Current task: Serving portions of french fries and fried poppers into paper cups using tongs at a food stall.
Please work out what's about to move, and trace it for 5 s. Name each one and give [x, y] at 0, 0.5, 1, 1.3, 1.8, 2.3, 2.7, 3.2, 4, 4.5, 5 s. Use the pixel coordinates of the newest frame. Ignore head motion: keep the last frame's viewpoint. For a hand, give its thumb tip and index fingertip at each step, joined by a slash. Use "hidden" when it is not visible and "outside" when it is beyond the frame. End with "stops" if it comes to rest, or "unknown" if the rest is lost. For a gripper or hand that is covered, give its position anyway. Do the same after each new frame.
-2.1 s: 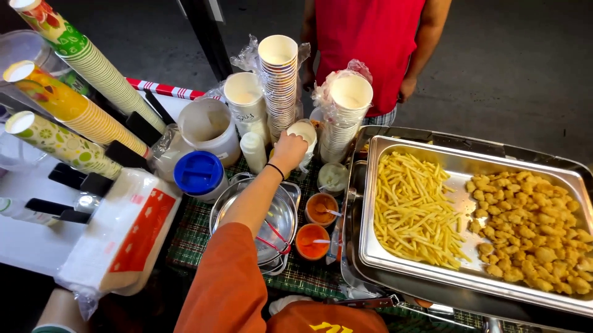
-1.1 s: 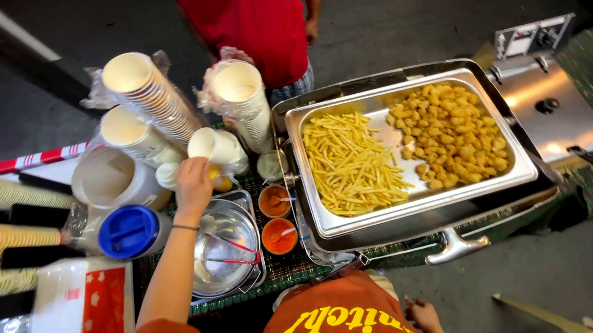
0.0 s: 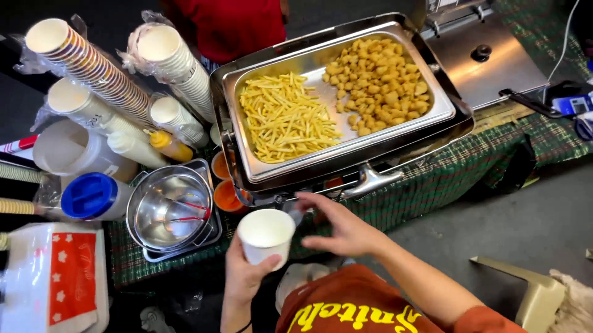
white paper cup: [266, 238] [259, 290] [269, 289] [285, 311] [279, 303] [250, 229] [237, 191] [251, 205] [368, 123] [343, 154] [304, 163]
metal tongs: hidden hidden hidden [290, 220] [319, 200] [377, 117] [385, 102] [330, 95] [316, 96] [309, 94] [319, 94]
left hand: [281, 255]/[257, 222] [281, 300]/[245, 279] [291, 300]/[253, 277] [309, 324]/[271, 295] [300, 316]/[265, 289] [267, 241]/[239, 219] [253, 201]/[226, 180] [268, 208]/[236, 198] [386, 136]/[354, 109] [358, 165]/[329, 140] [320, 170]/[293, 153]
right hand: [300, 242]/[291, 201] [291, 217]/[285, 211] [281, 229]/[265, 224] [282, 209]/[269, 201] [331, 205]/[330, 168] [397, 129]/[398, 106] [416, 99]/[397, 81] [358, 91]/[333, 78] [340, 86]/[317, 78] [329, 86]/[305, 79] [343, 81]/[322, 78]

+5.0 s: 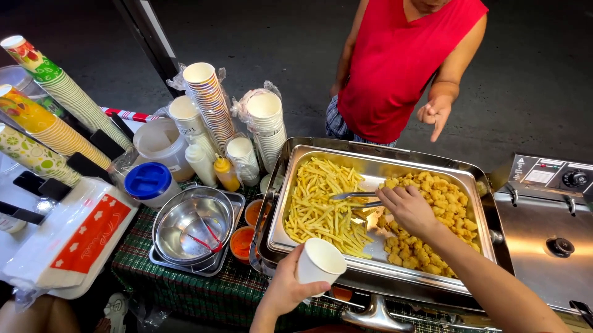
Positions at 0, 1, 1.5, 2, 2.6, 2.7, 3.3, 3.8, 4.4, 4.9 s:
white paper cup: [320, 264] [318, 213] [317, 208] [303, 198] [290, 202] stops
metal tongs: [371, 200] [357, 193] [349, 203] [404, 216] [359, 224] [360, 223] [367, 231] stops
small bunch of french fries: hidden [331, 207] [317, 209] [303, 197] [290, 201] stops
left hand: [330, 281]/[316, 246] [333, 234]/[308, 201] [330, 233]/[306, 196] [315, 216]/[289, 187] [308, 219]/[276, 192] stops
right hand: [396, 203]/[378, 191] [388, 201]/[375, 187] [380, 208]/[370, 197] [440, 222]/[415, 197] [376, 236]/[369, 213] [375, 235]/[369, 214] [376, 244]/[372, 226] stops

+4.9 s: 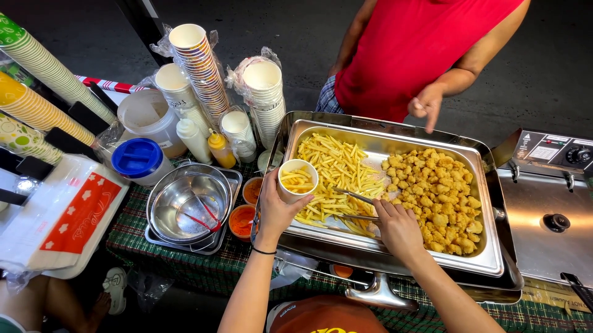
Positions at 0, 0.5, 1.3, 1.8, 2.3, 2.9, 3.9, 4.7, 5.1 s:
white paper cup: [297, 180] [296, 180] [296, 180] [297, 179] [297, 178] [289, 171] [221, 76] [282, 166] [291, 181]
metal tongs: [370, 208] [368, 208] [366, 207] [372, 201] [369, 197] [385, 195] [389, 204] [390, 205] [375, 195]
small bunch of french fries: [297, 180] [296, 179] [296, 179] [296, 178] [297, 178] [289, 172] [221, 75] [281, 166] [290, 182]
left hand: [312, 199]/[282, 170] [312, 198]/[282, 170] [312, 198]/[281, 169] [311, 196]/[281, 168] [311, 194]/[281, 168] [303, 186]/[274, 161] [238, 91]/[201, 58] [300, 183]/[267, 151] [307, 196]/[276, 167]
right hand: [378, 225]/[375, 203] [378, 225]/[375, 202] [377, 224]/[376, 200] [382, 220]/[381, 193] [388, 210]/[380, 187] [398, 212]/[393, 183] [397, 226]/[401, 194] [407, 223]/[404, 196] [396, 204]/[381, 186]

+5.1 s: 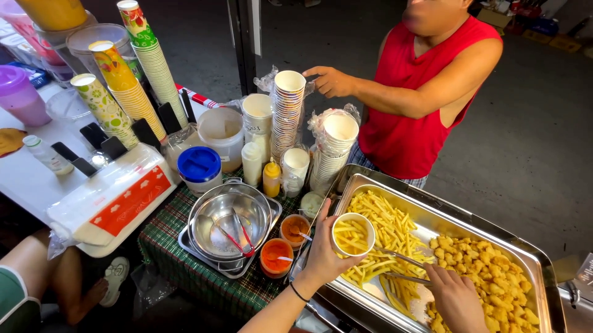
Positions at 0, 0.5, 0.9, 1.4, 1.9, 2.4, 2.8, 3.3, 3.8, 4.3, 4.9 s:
white paper cup: [352, 236] [349, 232] [363, 237] [404, 247] [399, 247] [389, 237] [380, 232] [384, 237] [389, 238] [390, 236] [388, 233]
metal tongs: [417, 272] [433, 267] [476, 254] [459, 258] [462, 266] [506, 272] [441, 293] [480, 265] [465, 266] [480, 266] [468, 262]
small bunch of french fries: [351, 236] [348, 232] [363, 237] hidden hidden hidden hidden hidden hidden hidden hidden
large bunch of french fries: [382, 264] [390, 259] [438, 241] [434, 245] [420, 252] [403, 237] [392, 231] [394, 235] [398, 235] [401, 234] [397, 228]
left hand: [365, 256]/[341, 217] [362, 251]/[336, 216] [373, 259]/[351, 221] [411, 275]/[396, 232] [411, 271]/[396, 231] [400, 263]/[382, 223] [390, 261]/[371, 218] [394, 260]/[375, 220] [400, 263]/[383, 222] [403, 267]/[384, 223] [402, 262]/[381, 218]
right hand: [439, 289]/[426, 264] [459, 283]/[448, 263] [531, 286]/[508, 253] [486, 273]/[476, 254] [497, 282]/[484, 253] [542, 302]/[531, 264] [462, 320]/[458, 293] [502, 291]/[498, 264] [486, 290]/[486, 263] [500, 294]/[500, 268] [492, 293]/[493, 262]

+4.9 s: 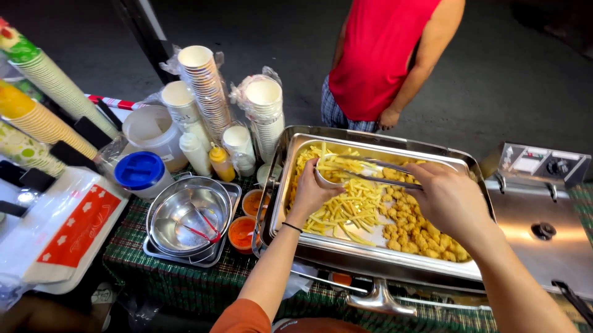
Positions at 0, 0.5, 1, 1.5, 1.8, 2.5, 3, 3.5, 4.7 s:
white paper cup: [328, 173] [319, 171] [321, 176] [322, 174] [342, 180] [436, 206] [424, 214] [414, 225] [383, 258]
metal tongs: [385, 173] [488, 230] [488, 308] outside [469, 329] [432, 324] [439, 319] stops
large bunch of french fries: [335, 166] [325, 163] [327, 168] [329, 168] [351, 173] [450, 200] [434, 205] [427, 218] [388, 251]
left hand: [344, 194]/[320, 162] [334, 188]/[308, 160] [336, 188]/[309, 160] [338, 191]/[312, 162] [360, 198]/[336, 165] [451, 229]/[425, 188] [445, 237]/[410, 195] [441, 251]/[397, 207] [406, 283]/[369, 242]
right hand: [412, 193]/[409, 167] [496, 284]/[493, 228] outside/[517, 301] outside/[532, 324] outside/[475, 310] [444, 326]/[441, 301] [441, 311]/[446, 294] [498, 293]/[497, 277] [566, 303]/[565, 297]

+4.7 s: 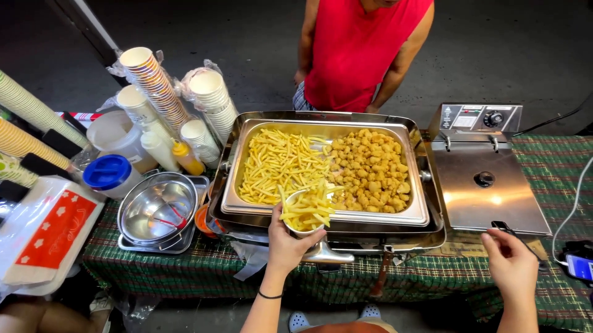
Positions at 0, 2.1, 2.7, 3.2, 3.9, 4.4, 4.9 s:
white paper cup: [304, 214] [356, 220] [351, 228] stops
steel fryer lid with black knob: [485, 186] [465, 158] [429, 164] [425, 169] [428, 173] [436, 178] [432, 167]
large bunch of french fries: [309, 206] [360, 210] [353, 217] stops
left hand: [323, 232]/[293, 202] [391, 232]/[339, 212] [382, 239]/[329, 220] stops
right hand: [485, 236]/[488, 232] [493, 155]/[487, 147] [430, 179]/[429, 175] [432, 183]/[428, 180] [436, 184]/[431, 180] [453, 171]/[450, 170] unknown

